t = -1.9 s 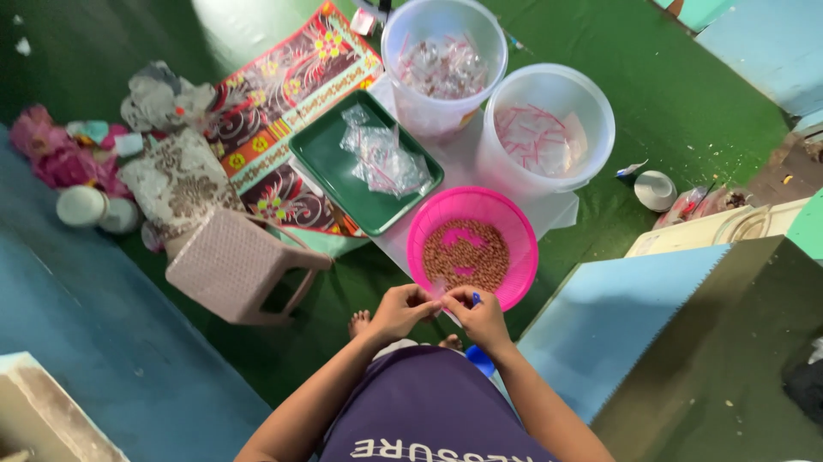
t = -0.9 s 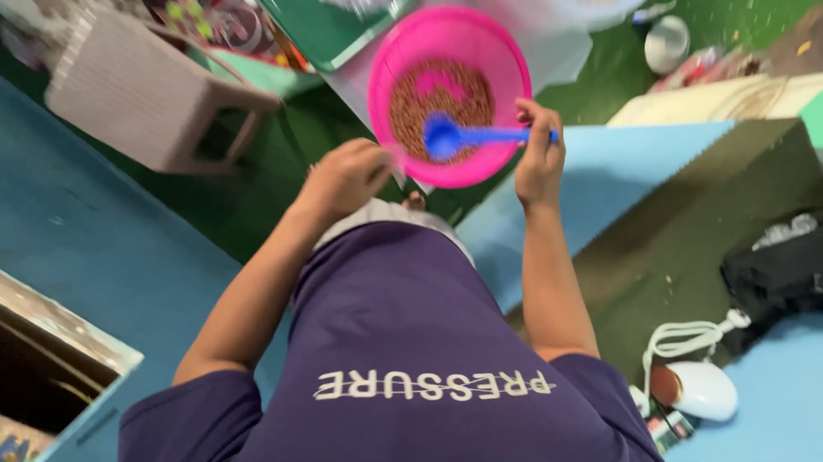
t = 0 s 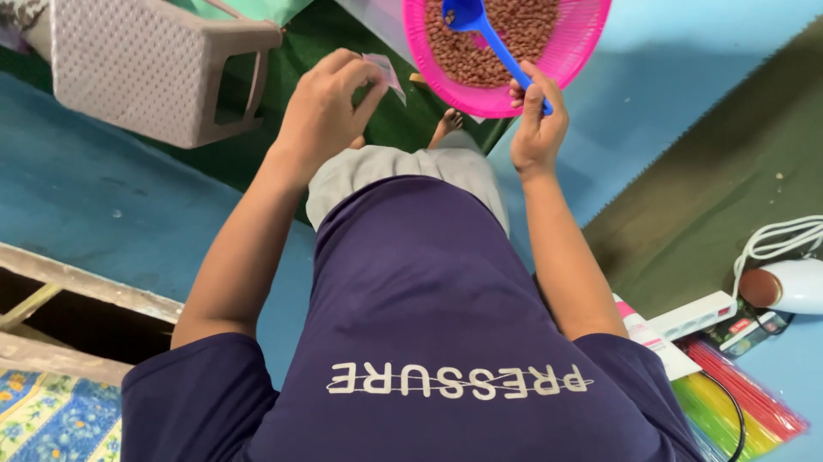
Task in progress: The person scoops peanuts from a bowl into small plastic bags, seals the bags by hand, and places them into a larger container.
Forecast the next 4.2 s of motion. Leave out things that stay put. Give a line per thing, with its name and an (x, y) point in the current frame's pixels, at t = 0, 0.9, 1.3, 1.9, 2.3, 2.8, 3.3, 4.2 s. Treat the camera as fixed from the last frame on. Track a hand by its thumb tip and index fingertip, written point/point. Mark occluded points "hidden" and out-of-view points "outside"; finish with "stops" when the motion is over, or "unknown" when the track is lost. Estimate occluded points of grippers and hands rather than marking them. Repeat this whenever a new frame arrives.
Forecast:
blue plastic scoop: (491, 38) outside (480, 94) (536, 113) (509, 44) outside (573, 205) (545, 269)
small clear zip bag: (385, 73) outside (438, 89) (430, 87) (438, 65) outside hidden hidden
left hand: (383, 80)/(379, 85) (386, 6)/outside (418, 98)/(427, 85) (427, 90)/(426, 84) (419, 98)/(402, 70) (396, 96)/(395, 86) outside outside
right hand: (536, 88)/(524, 65) (509, 144)/(507, 89) (444, 99)/(453, 75) (433, 93)/(435, 89) (478, 40)/(474, 43) outside (477, 153)/(482, 160) (484, 185)/(481, 195)

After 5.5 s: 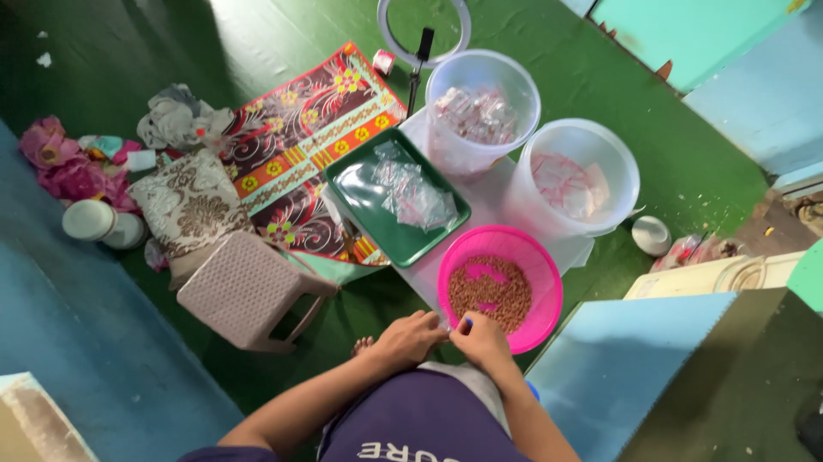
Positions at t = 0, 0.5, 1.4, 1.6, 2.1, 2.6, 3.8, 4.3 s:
blue plastic scoop: (531, 390) (490, 288) (489, 292) (516, 300) (516, 294) (475, 280) (529, 339) (668, 252)
small clear zip bag: (446, 326) (417, 302) (414, 322) (433, 310) (448, 285) (447, 277) (461, 328) (758, 264)
left hand: (442, 343)/(442, 339) (420, 321)/(417, 317) (413, 325)/(412, 327) (432, 314)/(430, 315) (445, 286)/(442, 289) (442, 275)/(434, 271) (457, 326)/(459, 327) (440, 304)/(438, 300)
right hand: (454, 334)/(461, 336) (538, 279)/(515, 280) (508, 315)/(503, 303) (534, 332)/(529, 318) (538, 330)/(531, 312) (495, 346)/(492, 320) (461, 329)/(466, 331) (735, 253)/(725, 254)

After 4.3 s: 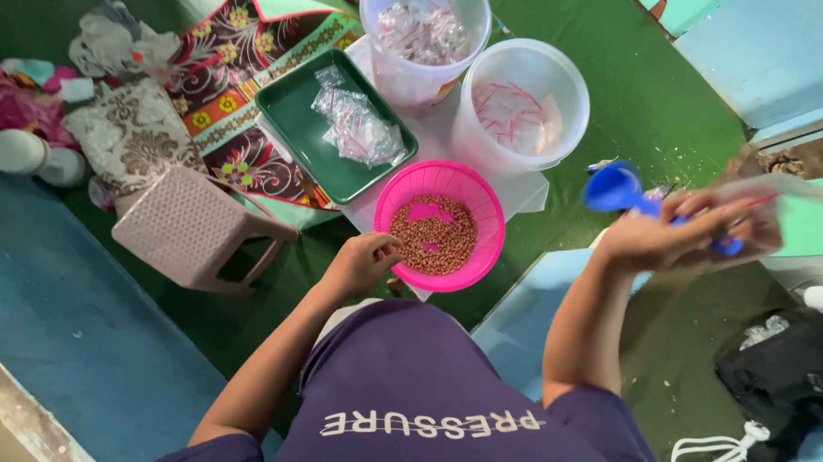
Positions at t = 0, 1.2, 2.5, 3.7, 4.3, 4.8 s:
blue plastic scoop: (646, 204) outside (442, 347) (469, 326) (479, 324) (444, 235)
small clear zip bag: hidden hidden (404, 273) (401, 270) (405, 303) (356, 267)
left hand: (401, 259)/(399, 254) (402, 127)/(400, 112) (409, 296)/(401, 295) (394, 272)/(394, 267) (390, 306)/(391, 308) (347, 272)/(343, 273)
right hand: (721, 204)/(710, 207) (480, 391)/(478, 402) (408, 287)/(409, 286) (404, 274)/(409, 278) (410, 303)/(416, 302) (478, 237)/(462, 234)

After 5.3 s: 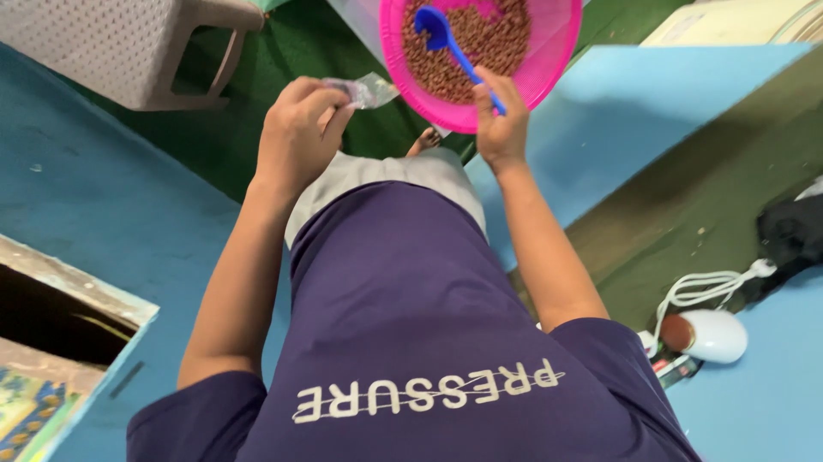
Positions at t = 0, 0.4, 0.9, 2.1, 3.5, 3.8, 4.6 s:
blue plastic scoop: (455, 50) (494, 43) (500, 40) (501, 22) (452, 95) (418, 95) (418, 82)
small clear zip bag: (366, 91) (390, 47) (387, 25) (387, 1) (397, 71) (376, 85) (370, 81)
left hand: (347, 107)/(344, 106) (378, 52)/(367, 57) (358, 29)/(366, 39) (365, 4)/(368, 17) (388, 61)/(394, 52) (370, 93)/(380, 69) (362, 69)/(365, 71)
right hand: (480, 87)/(476, 72) (521, 92)/(516, 68) (519, 84)/(511, 57) (521, 81)/(517, 53) (417, 79)/(429, 46) (379, 96)/(381, 83) (378, 77)/(377, 77)

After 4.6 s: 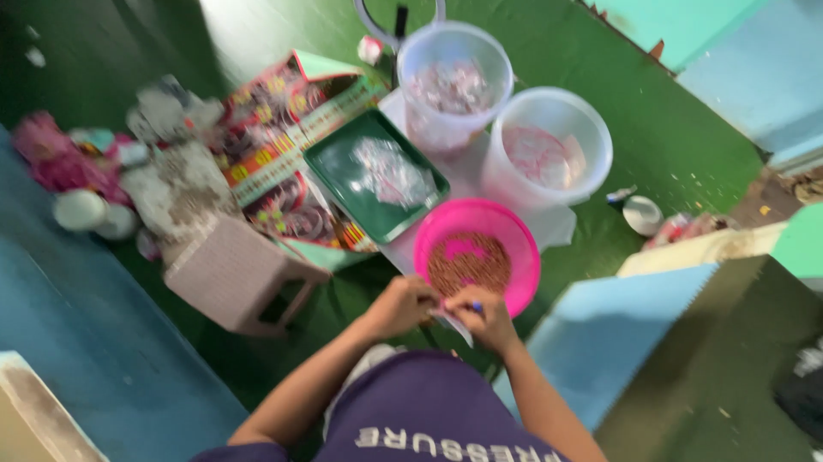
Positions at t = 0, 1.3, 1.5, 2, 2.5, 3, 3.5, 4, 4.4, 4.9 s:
blue plastic scoop: (477, 308) (577, 422) (579, 461) (562, 411) (482, 358) (467, 364) (508, 339) (471, 276) (473, 255) (490, 266)
small clear zip bag: hidden hidden hidden (379, 175) (438, 312) (445, 309) (435, 307) (398, 298) (410, 300) (423, 280)
left hand: (436, 303)/(438, 304) (400, 211)/(397, 204) (399, 189)/(385, 185) (370, 183)/(371, 181) (435, 315)/(433, 312) (448, 310)/(434, 316) (422, 317)/(431, 311) (401, 308)/(395, 305) (400, 305)/(401, 306) (419, 283)/(414, 287)
right hand: (448, 306)/(448, 306) (498, 362)/(501, 363) (507, 386)/(507, 391) (489, 355)/(490, 357) (434, 312)/(435, 301) (448, 308)/(445, 310) (441, 304)/(448, 312) (500, 287)/(501, 271) (481, 282)/(481, 269) (519, 293)/(513, 284)

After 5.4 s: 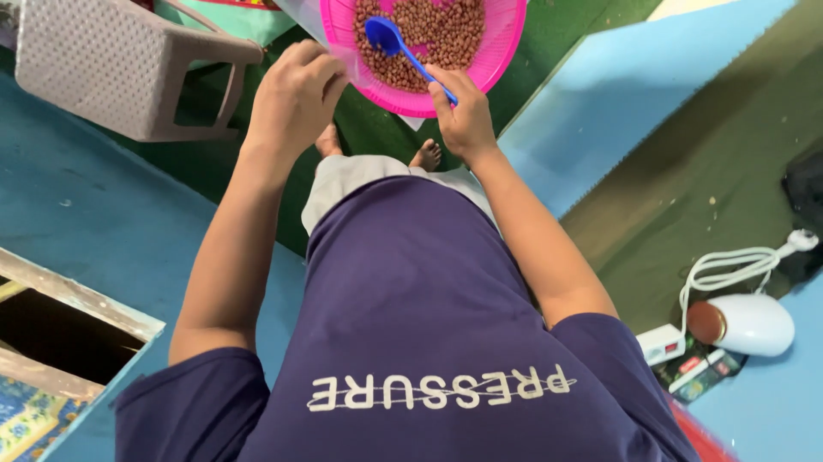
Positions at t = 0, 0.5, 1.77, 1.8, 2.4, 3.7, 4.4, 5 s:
blue plastic scoop: (408, 54) (415, 33) (418, 132) (417, 132) (397, 130) (504, 128) (460, 178) (413, 146)
small clear zip bag: (352, 67) (328, 59) (375, 122) (375, 123) (368, 120) hidden hidden hidden
small clear zip bag: hidden hidden hidden hidden hidden hidden outside (349, 58)
left hand: (344, 67)/(339, 73) (318, 63)/(313, 66) (370, 125)/(374, 100) (371, 128)/(375, 101) (367, 122)/(367, 115) (326, 55)/(328, 47) outside (335, 59)/(330, 68)
right hand: (433, 82)/(426, 66) (465, 62)/(449, 45) (378, 131)/(381, 123) (378, 131)/(380, 123) (364, 123)/(366, 124) (403, 98)/(411, 98) (440, 172)/(440, 186) (360, 89)/(364, 80)

